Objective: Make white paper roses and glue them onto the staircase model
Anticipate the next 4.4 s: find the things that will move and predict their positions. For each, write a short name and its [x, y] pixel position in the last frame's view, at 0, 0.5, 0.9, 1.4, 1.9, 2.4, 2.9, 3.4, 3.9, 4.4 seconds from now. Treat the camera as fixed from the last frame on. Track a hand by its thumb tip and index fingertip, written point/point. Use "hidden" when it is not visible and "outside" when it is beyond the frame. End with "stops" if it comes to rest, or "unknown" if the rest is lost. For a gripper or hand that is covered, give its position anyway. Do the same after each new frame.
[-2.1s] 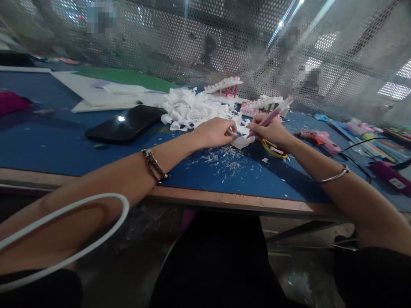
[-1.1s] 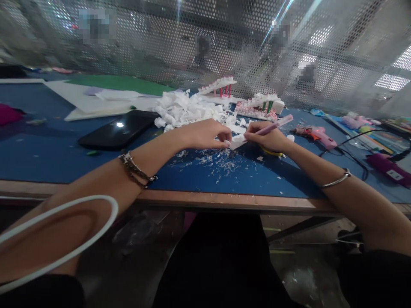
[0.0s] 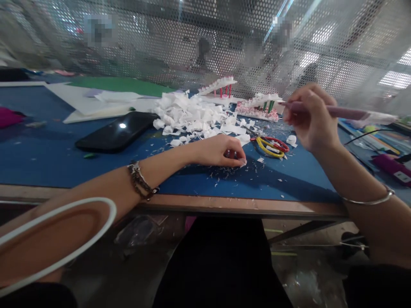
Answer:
pink pen-shaped craft tool: [337, 112] [322, 121] [303, 143] [288, 141] [282, 143] stops
left hand: [243, 164]/[242, 165] [244, 165]/[244, 165] [249, 168]/[246, 159] [246, 162]/[241, 164] [244, 157]/[243, 163] stops
right hand: [300, 93]/[294, 105] [282, 108]/[278, 120] [256, 149]/[264, 147] [247, 151]/[259, 153] stops

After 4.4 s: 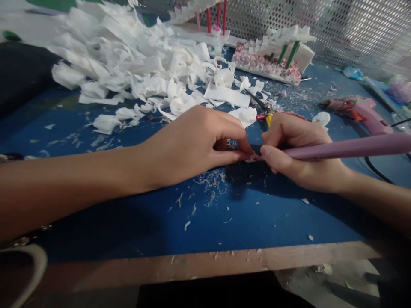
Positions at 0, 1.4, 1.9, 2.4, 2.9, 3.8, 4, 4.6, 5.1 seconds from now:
pink pen-shaped craft tool: [337, 150] [343, 151] [341, 151] [345, 156] [351, 147] [344, 154] [344, 156] stops
small white paper rose: [251, 158] [248, 165] [247, 165] [246, 164] [243, 164] [247, 167] [247, 167] stops
right hand: [257, 152]/[279, 160] [264, 153]/[282, 161] [259, 154]/[282, 161] [261, 156]/[283, 165] [268, 148]/[288, 158] [257, 156]/[279, 161] [257, 159]/[277, 165] [256, 162]/[276, 160] [255, 171]/[276, 163]

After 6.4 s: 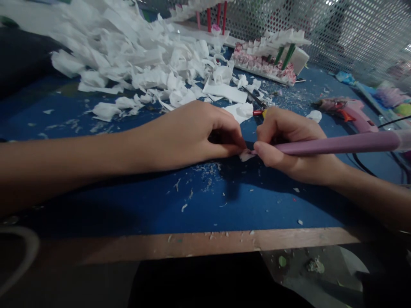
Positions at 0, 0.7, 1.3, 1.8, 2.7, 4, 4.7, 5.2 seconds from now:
pink pen-shaped craft tool: [334, 145] [335, 140] [337, 142] [335, 149] [350, 138] [237, 56] stops
small white paper rose: [247, 155] [247, 155] [244, 158] [243, 167] [243, 167] [256, 109] [250, 106] [251, 107]
pink hot glue gun: [351, 110] [351, 110] [351, 110] [351, 110] [351, 110] [344, 113] [315, 82] [310, 90]
left hand: [240, 147]/[238, 153] [240, 147]/[238, 154] [236, 151]/[239, 157] [235, 159]/[237, 163] [235, 161]/[242, 161] [264, 105]/[258, 110] [251, 104]/[247, 102] [251, 102]/[249, 102]
right hand: [251, 149]/[268, 154] [253, 147]/[269, 150] [256, 150]/[274, 152] [253, 165]/[268, 163] [262, 146]/[281, 148] [350, 123]/[354, 128] [315, 106]/[326, 88] [319, 110]/[322, 91]

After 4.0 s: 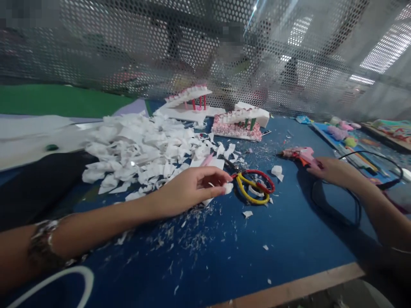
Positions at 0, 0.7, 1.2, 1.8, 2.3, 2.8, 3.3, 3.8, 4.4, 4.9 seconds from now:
small white paper rose: [227, 187] [224, 181] [225, 182] [225, 180] [224, 178] stops
pink hot glue gun: [303, 156] [268, 153] [267, 157] [270, 155] [278, 152] [277, 155] [276, 154] [283, 139] [272, 146] [270, 151]
left hand: [230, 189]/[230, 183] [224, 184]/[224, 174] [223, 182]/[224, 174] [223, 180]/[224, 172] [222, 180]/[221, 171] [223, 175]/[222, 167] [223, 179]/[223, 169] stops
right hand: [308, 165]/[314, 166] [270, 173]/[277, 154] [274, 173]/[275, 157] [274, 172]/[278, 154] [275, 173]/[284, 150] [274, 174]/[281, 156] [272, 173]/[284, 156] [282, 161]/[292, 144] [272, 169]/[282, 149] [269, 172]/[277, 152]

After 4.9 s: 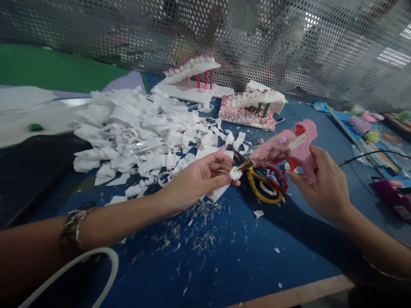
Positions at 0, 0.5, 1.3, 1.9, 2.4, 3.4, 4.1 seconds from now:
pink hot glue gun: [289, 146] [302, 160] [305, 165] [338, 146] [313, 149] [311, 157] [328, 170]
left hand: [233, 177]/[232, 165] [234, 175]/[230, 166] [234, 174]/[228, 166] [232, 174]/[229, 165] [233, 177]/[231, 163] [233, 175]/[234, 157] [234, 177]/[236, 156]
right hand: [286, 171]/[298, 148] [295, 173]/[318, 156] [295, 176]/[319, 164] [304, 168]/[357, 140] [296, 168]/[327, 146] [292, 173]/[328, 154] [305, 170]/[355, 156]

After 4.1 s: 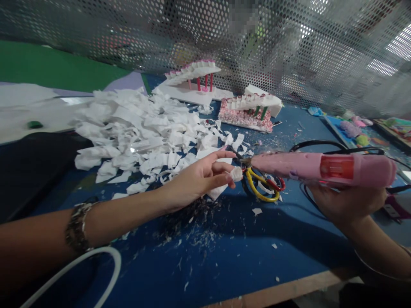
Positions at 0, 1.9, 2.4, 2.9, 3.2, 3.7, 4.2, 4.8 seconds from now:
pink hot glue gun: [321, 169] [326, 185] [334, 182] [345, 179] [344, 177] [324, 176] [321, 171] [319, 165]
right hand: [301, 170]/[344, 155] [313, 176]/[325, 173] unknown

